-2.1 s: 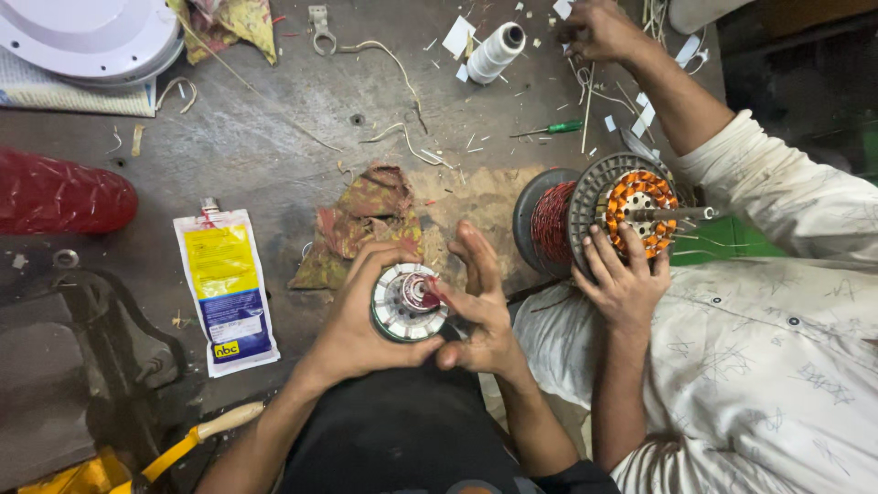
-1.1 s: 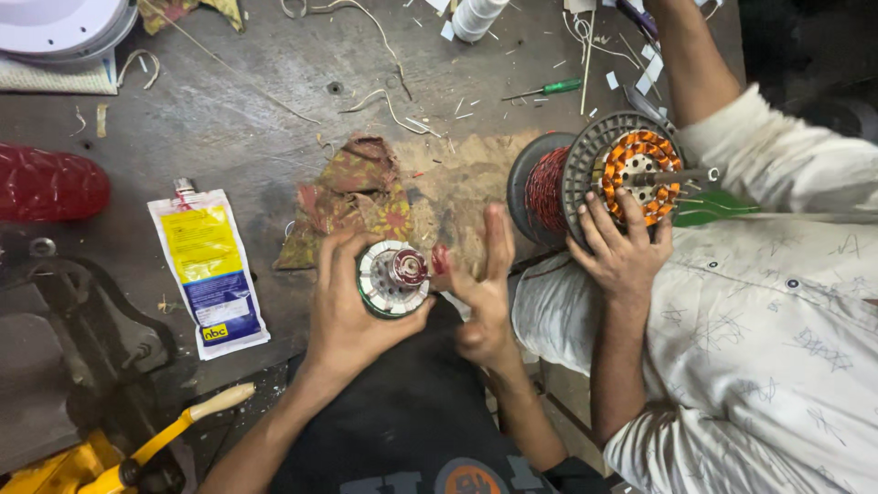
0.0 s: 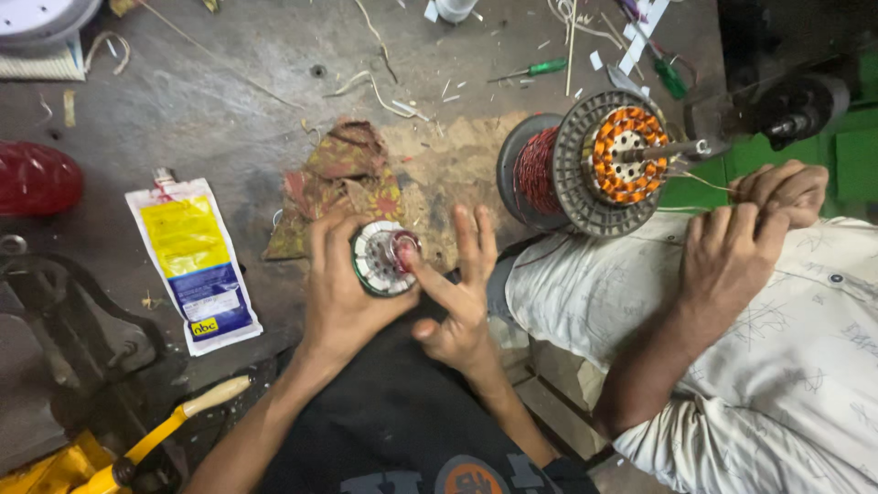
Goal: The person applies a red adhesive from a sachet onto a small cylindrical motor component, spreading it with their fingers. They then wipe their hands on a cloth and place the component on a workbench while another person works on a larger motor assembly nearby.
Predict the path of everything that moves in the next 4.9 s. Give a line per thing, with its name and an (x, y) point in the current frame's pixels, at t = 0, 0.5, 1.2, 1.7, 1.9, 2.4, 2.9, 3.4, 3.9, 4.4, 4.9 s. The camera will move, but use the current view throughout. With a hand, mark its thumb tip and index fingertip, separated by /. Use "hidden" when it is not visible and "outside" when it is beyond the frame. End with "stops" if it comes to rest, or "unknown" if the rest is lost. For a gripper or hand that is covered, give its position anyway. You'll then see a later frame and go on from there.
small green and white cylindrical motor rotor: (386, 258) (373, 255) (374, 249) (374, 249) (375, 248) (375, 245) (369, 248) (359, 252) (359, 252) stops
left hand: (417, 280)/(365, 217) (402, 277)/(349, 218) (404, 274)/(347, 215) (401, 269)/(349, 215) (403, 266)/(351, 215) (406, 259)/(349, 210) (400, 263)/(340, 213) (389, 269)/(332, 217) (391, 277)/(344, 214) (392, 276)/(343, 216) (397, 272)/(345, 218)
right hand: (417, 330)/(404, 252) (469, 301)/(411, 241) (419, 321)/(401, 256) (382, 267)/(389, 229) (387, 260)/(389, 233) (391, 275)/(386, 239) (415, 263)/(404, 218) (415, 288)/(407, 243) (396, 271)/(372, 241) (412, 290)/(391, 259) (407, 282)/(391, 224)

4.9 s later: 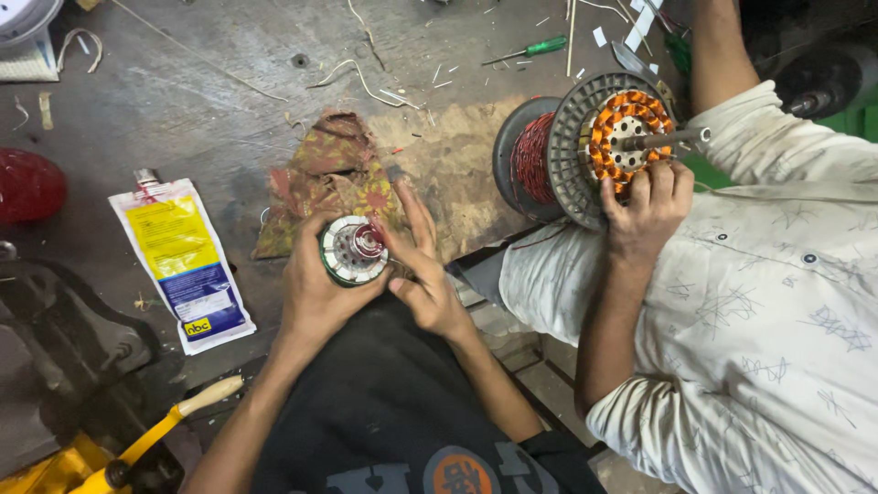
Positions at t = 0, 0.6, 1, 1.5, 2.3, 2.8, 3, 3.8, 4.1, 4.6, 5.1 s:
small green and white cylindrical motor rotor: (354, 250) (332, 259) (353, 239) (412, 251) (425, 256) (411, 247) (416, 250) (405, 246) (378, 221) (356, 211) (372, 218)
left hand: (386, 268)/(330, 214) (370, 285)/(309, 227) (389, 259)/(337, 197) (445, 286)/(371, 171) (452, 299)/(402, 175) (443, 287)/(384, 182) (446, 287)/(391, 183) (439, 282)/(379, 181) (418, 256)/(356, 171) (376, 252)/(322, 182) (404, 257)/(351, 167)
right hand: (393, 281)/(377, 221) (368, 328)/(341, 285) (424, 300)/(452, 218) (433, 350)/(465, 230) (497, 374)/(476, 230) (539, 379)/(529, 241) (492, 337)/(483, 222) (486, 353)/(449, 232) (523, 356)/(488, 233) (479, 202)/(420, 138) (484, 168)/(422, 97)

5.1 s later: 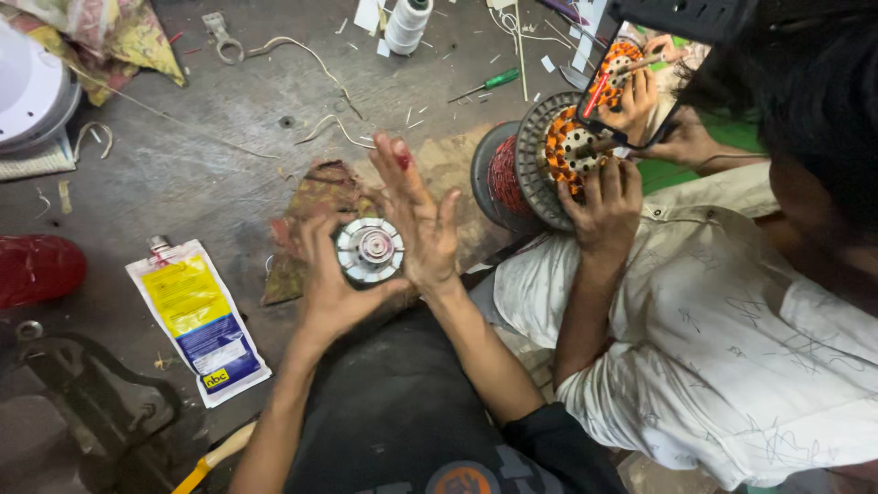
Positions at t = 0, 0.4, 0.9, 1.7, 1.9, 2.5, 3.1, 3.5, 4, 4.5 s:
small green and white cylindrical motor rotor: (369, 251) (357, 244) (350, 255) (346, 265) (345, 271) (336, 284) (348, 275) (349, 269) (333, 254) (325, 244)
left hand: (403, 283)/(345, 209) (397, 261)/(332, 210) (393, 277)/(317, 216) (393, 281)/(293, 230) (391, 293)/(296, 234) (385, 314)/(308, 233) (394, 301)/(312, 232) (394, 291)/(315, 223) (382, 264)/(299, 219) (356, 271)/(285, 223)
right hand: (462, 192)/(399, 140) (408, 284)/(396, 203) (417, 337)/(385, 250) (438, 416)/(369, 296) (459, 344)/(410, 238) (511, 326)/(406, 252) (483, 337)/(372, 261) (454, 330)/(390, 233) (441, 250)/(395, 187) (399, 219)/(333, 172)

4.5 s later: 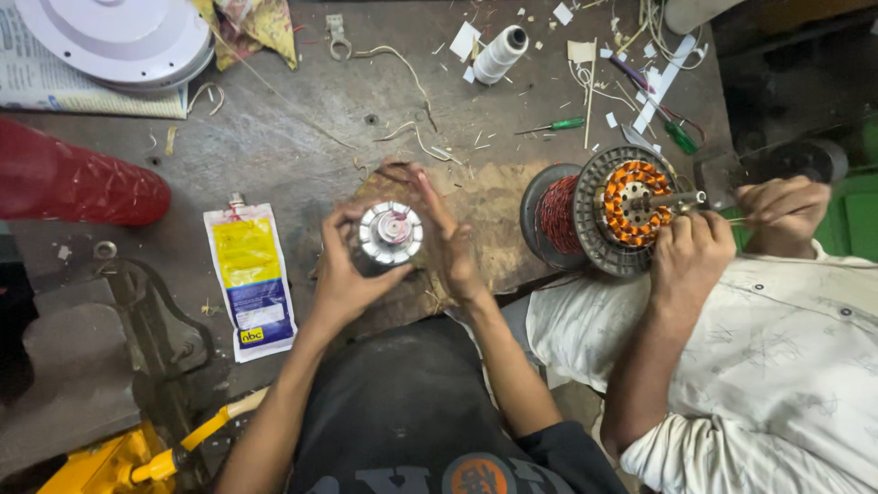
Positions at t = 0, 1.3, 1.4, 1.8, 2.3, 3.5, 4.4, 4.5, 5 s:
small green and white cylindrical motor rotor: (388, 236) (394, 236) (396, 235) (398, 237) (403, 240) (420, 276) (463, 277) (498, 275) (473, 274)
stained brown floral rag: (384, 187) (384, 187) (384, 187) (384, 187) (384, 187) (384, 187) (401, 214) (408, 212) (361, 155)
left hand: (409, 267)/(358, 209) (415, 261)/(379, 193) (417, 260)/(379, 195) (422, 260)/(377, 196) (428, 266)/(384, 199) (416, 322)/(369, 268) (385, 264)/(377, 241) (390, 209)/(379, 189) (341, 260)/(320, 229)
right hand: (470, 226)/(417, 172) (457, 291)/(418, 224) (467, 265)/(430, 200) (439, 258)/(402, 207) (511, 230)/(427, 206) (399, 336)/(455, 226) (431, 327)/(517, 225) (455, 323)/(562, 229) (436, 324)/(530, 221)

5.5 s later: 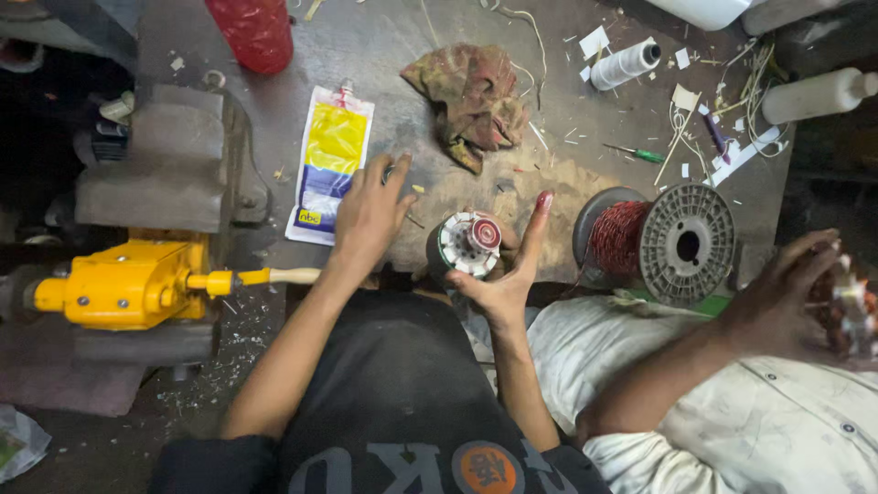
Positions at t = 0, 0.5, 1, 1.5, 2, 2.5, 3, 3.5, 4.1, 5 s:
small green and white cylindrical motor rotor: (466, 246) (432, 174) (419, 170) stops
yellow and blue sachet: (329, 165) (330, 168) (359, 173) (426, 175) (414, 184) (432, 202) (445, 232) (454, 230) (448, 242) (451, 240)
left hand: (410, 202)/(404, 160) (364, 137)/(295, 76) (380, 145)/(350, 106) (444, 175)/(427, 121) (442, 164)/(430, 113) (464, 180)/(457, 111) (486, 206)/(493, 133) (494, 202)/(500, 125) (489, 217)/(507, 134) (494, 211)/(508, 131)
right hand: (451, 275)/(550, 199) (407, 177)/(492, 114) (438, 164)/(474, 111) (472, 145)/(489, 78) (483, 143)/(512, 71) (500, 165)/(534, 84) (501, 217)/(505, 191) (508, 207)/(515, 189) (517, 210)/(504, 197) (511, 207)/(520, 188)

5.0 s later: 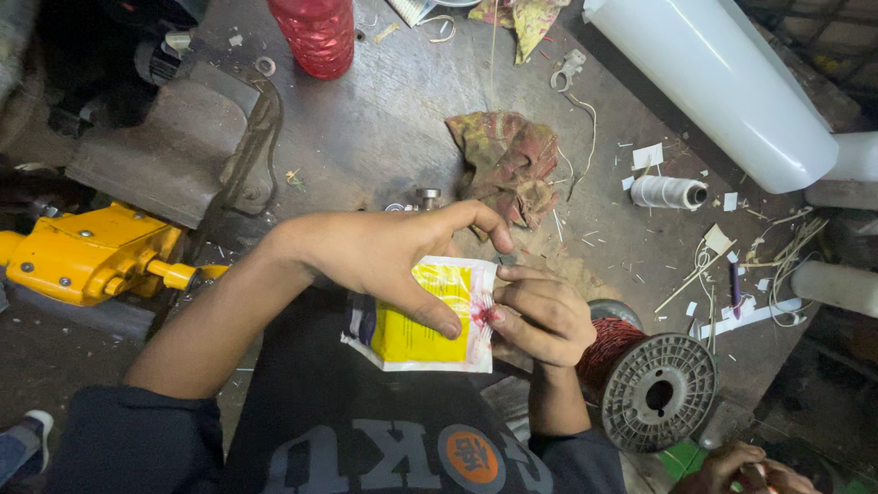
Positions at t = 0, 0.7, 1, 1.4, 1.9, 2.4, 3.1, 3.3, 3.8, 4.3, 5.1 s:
small green and white cylindrical motor rotor: (428, 202) (428, 202) (428, 202) (428, 202) (428, 202) (428, 202) (428, 202) (428, 202) (428, 202) (428, 202) (487, 257)
yellow and blue sachet: (418, 318) (433, 249) (418, 218) (337, 178) (342, 173) (342, 173) (350, 172) (355, 165) (356, 167) (368, 171) outside
stained brown floral rag: (506, 163) (506, 163) (506, 163) (503, 165) (528, 178) (496, 193) (526, 217) (509, 135) (407, 58) (493, 152) (474, 172)
left hand: (453, 335)/(505, 252) (466, 261)/(472, 178) (434, 222)/(433, 140) (401, 145)/(387, 86) (496, 178)/(495, 168) (501, 137)/(504, 149) (372, 165)/(352, 123) (384, 184)/(342, 115) (381, 182)/(348, 115) (366, 130)/(360, 120) outside
right hand: (481, 322)/(497, 309) (484, 251)/(469, 228) (513, 243)/(510, 215) (511, 198)/(552, 165) (562, 248)/(588, 207) (485, 219)/(449, 191) (563, 203)/(565, 188) (526, 109)/(507, 113) (427, 70)/(430, 58) (514, 130)/(539, 122) (488, 276)/(494, 228)

